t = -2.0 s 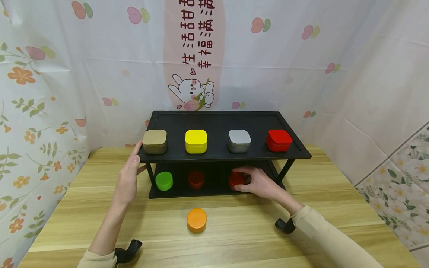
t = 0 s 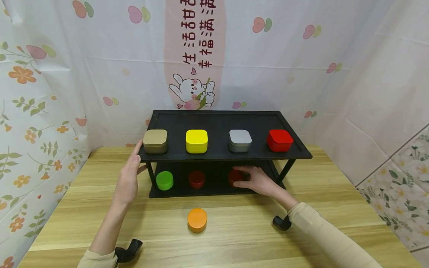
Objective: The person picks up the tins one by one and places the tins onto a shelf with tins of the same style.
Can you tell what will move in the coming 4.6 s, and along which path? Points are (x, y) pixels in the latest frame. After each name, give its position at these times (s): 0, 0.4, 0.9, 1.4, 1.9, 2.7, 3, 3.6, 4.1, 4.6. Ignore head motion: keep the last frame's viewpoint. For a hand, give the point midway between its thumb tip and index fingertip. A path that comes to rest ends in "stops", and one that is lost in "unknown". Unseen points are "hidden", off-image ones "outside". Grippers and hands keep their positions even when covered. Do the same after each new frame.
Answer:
right hand: (236, 177) (237, 176) (241, 176) (238, 181) (228, 187) (210, 196) (203, 201) (194, 212) (190, 217) (190, 222)

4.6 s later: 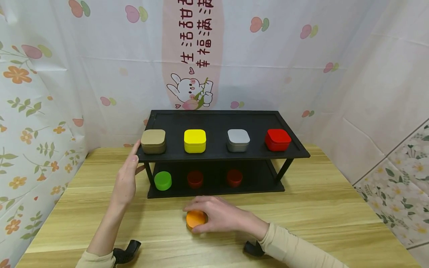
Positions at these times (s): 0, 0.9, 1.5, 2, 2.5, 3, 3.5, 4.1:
round orange tin: (196, 220) (199, 220) (210, 214) (220, 208) (229, 205) (238, 199) (248, 196) (261, 188)
right hand: (189, 222) (192, 222) (204, 216) (214, 210) (224, 207) (233, 200) (244, 196) (257, 188)

